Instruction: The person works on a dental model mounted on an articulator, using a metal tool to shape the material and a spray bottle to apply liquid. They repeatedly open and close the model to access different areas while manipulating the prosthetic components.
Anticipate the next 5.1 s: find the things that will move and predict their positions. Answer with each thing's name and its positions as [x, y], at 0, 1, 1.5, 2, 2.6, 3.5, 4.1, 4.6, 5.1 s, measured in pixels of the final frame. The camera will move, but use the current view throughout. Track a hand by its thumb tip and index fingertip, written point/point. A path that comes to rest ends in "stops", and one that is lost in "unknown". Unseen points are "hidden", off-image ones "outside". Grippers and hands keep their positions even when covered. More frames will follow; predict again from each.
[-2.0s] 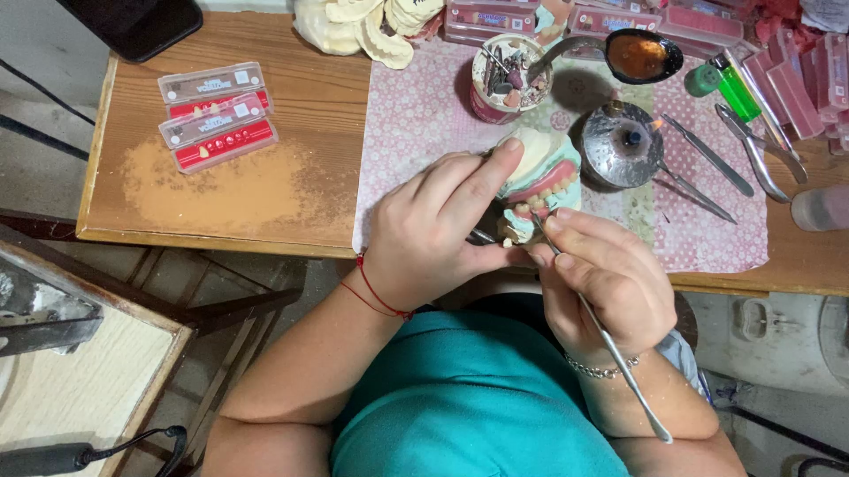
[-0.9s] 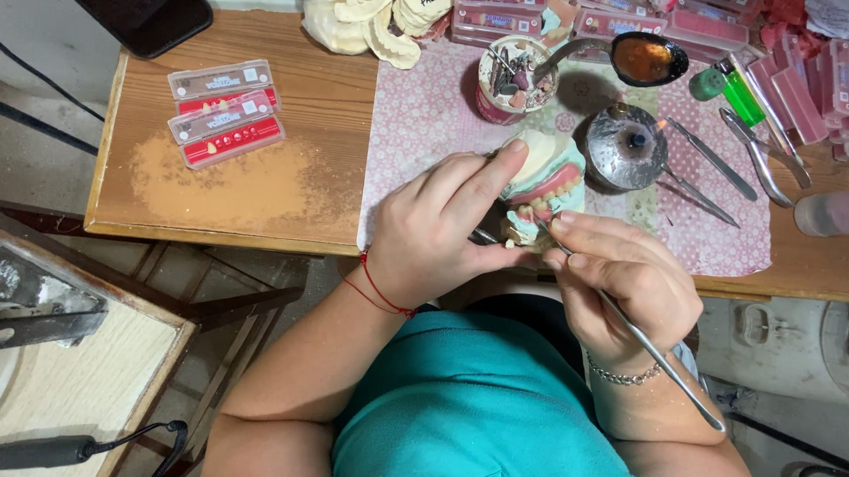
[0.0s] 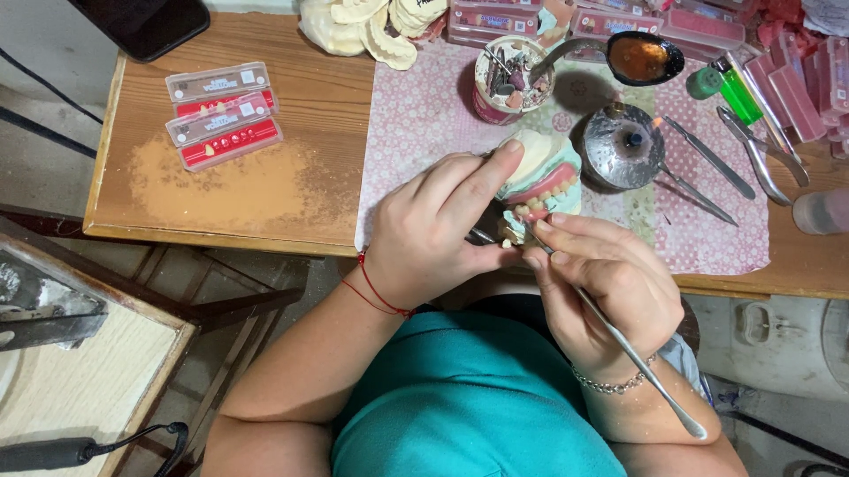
dental model on metal articulator: [536, 186] [542, 200] [546, 203] [524, 233] [524, 249] [501, 225] [484, 183] [506, 211] [511, 219]
long metal wax carving tool: [614, 333] [790, 1] outside [819, 242] [750, 262] [772, 188] [754, 184] stops
translucent plastic bottle with metal nozzle: [823, 212] [823, 212] [823, 212] [823, 212] [823, 212] [823, 212] outside [601, 239] [573, 237]
left hand: [542, 254]/[513, 149] [539, 266]/[517, 159] [546, 259]/[524, 159] [489, 280]/[519, 182] [515, 302]/[505, 195] [491, 304]/[473, 157] [453, 200]/[461, 130] [473, 217]/[486, 132] [477, 221]/[492, 136]
right hand: [530, 254]/[558, 272] [705, 26]/[764, 34] outside/[821, 21] [799, 197]/[821, 198] [716, 225]/[732, 222] [775, 201]/[794, 193] [844, 215]/outside [611, 288]/[662, 225] [578, 283]/[628, 224]

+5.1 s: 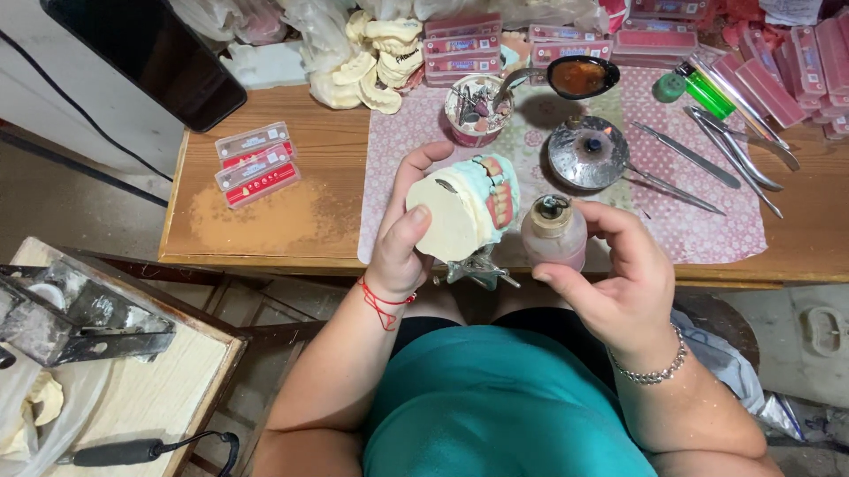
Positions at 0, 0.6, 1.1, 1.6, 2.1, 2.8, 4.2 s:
dental model on metal articulator: [464, 212] [455, 205] [443, 210] [453, 218] [458, 219] [459, 213] [465, 223]
translucent plastic bottle with metal nozzle: [553, 235] [542, 242] [591, 241] [551, 280] [583, 252] [549, 260] [524, 261]
left hand: [427, 212]/[448, 149] [413, 206]/[443, 151] [412, 242]/[416, 144] [458, 266]/[402, 170] [455, 268]/[415, 173] [449, 262]/[419, 174] [474, 304]/[461, 178]
right hand: [540, 267]/[577, 211] [527, 277]/[558, 221] [571, 279]/[612, 213] [536, 324]/[552, 250] [560, 285]/[594, 217] [533, 288]/[563, 221] [523, 287]/[550, 218]

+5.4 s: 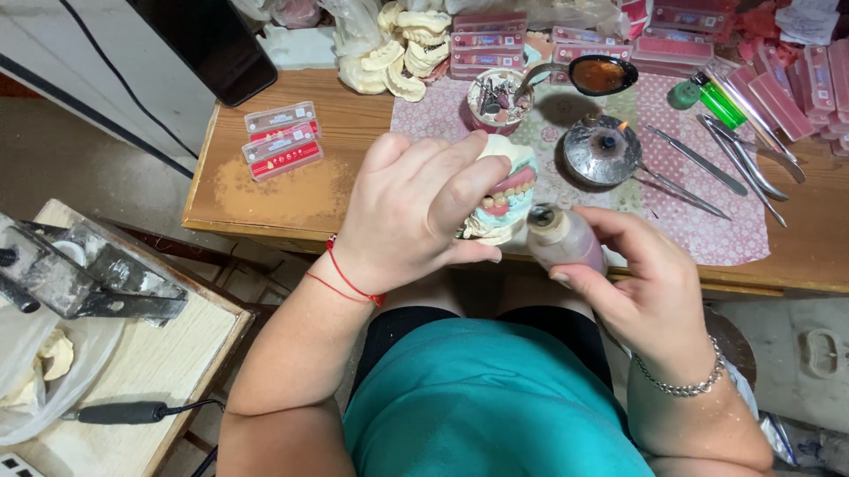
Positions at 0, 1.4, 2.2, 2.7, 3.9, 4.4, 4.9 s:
long metal wax carving tool: [744, 176] [744, 176] [748, 154] [733, 145] [713, 183] [619, 196] [615, 185]
translucent plastic bottle with metal nozzle: [564, 240] [840, 214] stops
left hand: [502, 263]/[498, 159] [496, 281]/[464, 161] [516, 258]/[480, 162] [527, 253]/[496, 163] [519, 248]/[488, 167] stops
right hand: [555, 271]/[575, 219] outside/[826, 217] [772, 185]/[766, 169] [751, 182]/[744, 163] [708, 192]/[767, 182] [576, 204]/[610, 211] [570, 198]/[602, 211]

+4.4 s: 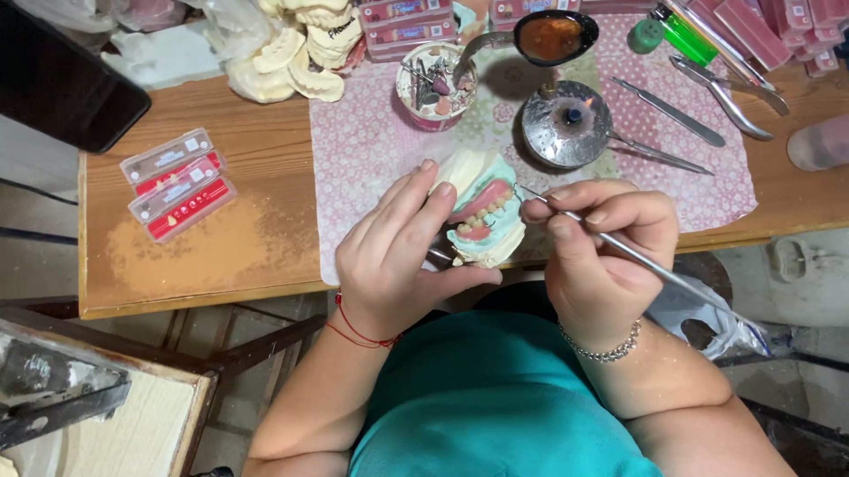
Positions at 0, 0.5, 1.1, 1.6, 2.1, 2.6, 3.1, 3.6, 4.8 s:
long metal wax carving tool: [637, 256] [639, 255] [632, 255] [632, 258] [633, 261] [629, 265] [616, 277] [607, 282] outside
right hand: [560, 220]/[602, 222] [553, 215]/[594, 227] [550, 219]/[592, 231] [550, 220]/[589, 234] [550, 224]/[588, 235] [546, 226]/[584, 241] [531, 234]/[572, 251] [529, 236]/[567, 255] [646, 11]/outside

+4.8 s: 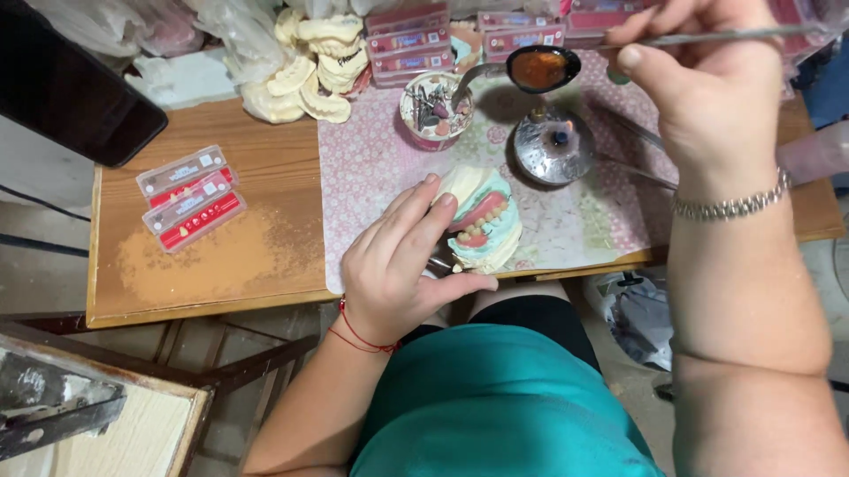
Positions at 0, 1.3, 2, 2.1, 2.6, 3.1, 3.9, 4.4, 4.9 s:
dental model on metal articulator: [478, 220] [475, 222] [517, 250] [519, 257] [528, 268] [518, 277] [515, 312] [384, 107] [369, 126]
long metal wax carving tool: [703, 37] [641, 112] [643, 120] stops
translucent plastic bottle with metal nozzle: [816, 152] [816, 152] [816, 152] [816, 152] [816, 152] [816, 152] [816, 152] [786, 165] [470, 252]
left hand: [501, 284]/[449, 201] [472, 273]/[441, 180] [456, 273]/[493, 192] [488, 263]/[510, 198] [465, 268]/[453, 223] [473, 301]/[413, 244] [520, 318]/[536, 309] [390, 124]/[393, 61] [375, 147]/[385, 116]
right hand: [618, 49]/[659, 31] [659, 129]/[661, 106] [523, 317]/[540, 203] [523, 316]/[537, 204] [586, 330]/[569, 214] [627, 339]/[592, 217] [749, 192]/[756, 181] [777, 170]/[796, 155] [463, 288]/[481, 221]

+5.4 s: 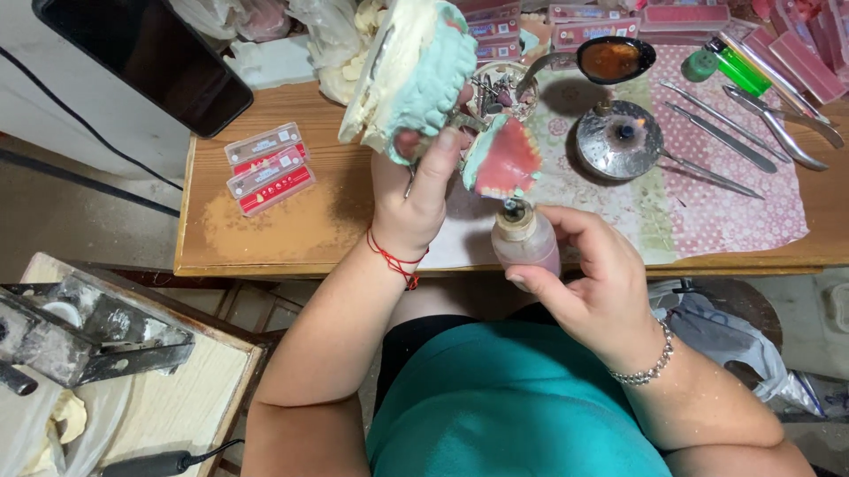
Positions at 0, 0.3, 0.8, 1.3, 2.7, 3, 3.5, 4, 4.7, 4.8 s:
dental model on metal articulator: [444, 106] [435, 103] [429, 108] [419, 110] [451, 128] [448, 132] [435, 138] [411, 129] [395, 117] [394, 118]
translucent plastic bottle with metal nozzle: [525, 241] [527, 234] [538, 244] [554, 245] [559, 235] [561, 239] [548, 245] [535, 256] [515, 246] [505, 261]
left hand: [452, 133]/[459, 97] [440, 122]/[461, 100] [426, 133]/[436, 88] [419, 129]/[432, 91] [452, 121]/[453, 69] [450, 130]/[453, 72] [441, 143]/[445, 72] [416, 137]/[442, 93] [383, 107]/[412, 64] [380, 104]/[414, 59]
right hand: [512, 273]/[539, 217] [514, 269]/[547, 208] [530, 274]/[554, 215] [546, 279]/[565, 218] [552, 271]/[571, 208] [555, 273]/[571, 211] [549, 274]/[560, 215] [538, 287]/[544, 226] [510, 284]/[533, 214] [503, 299]/[516, 234]

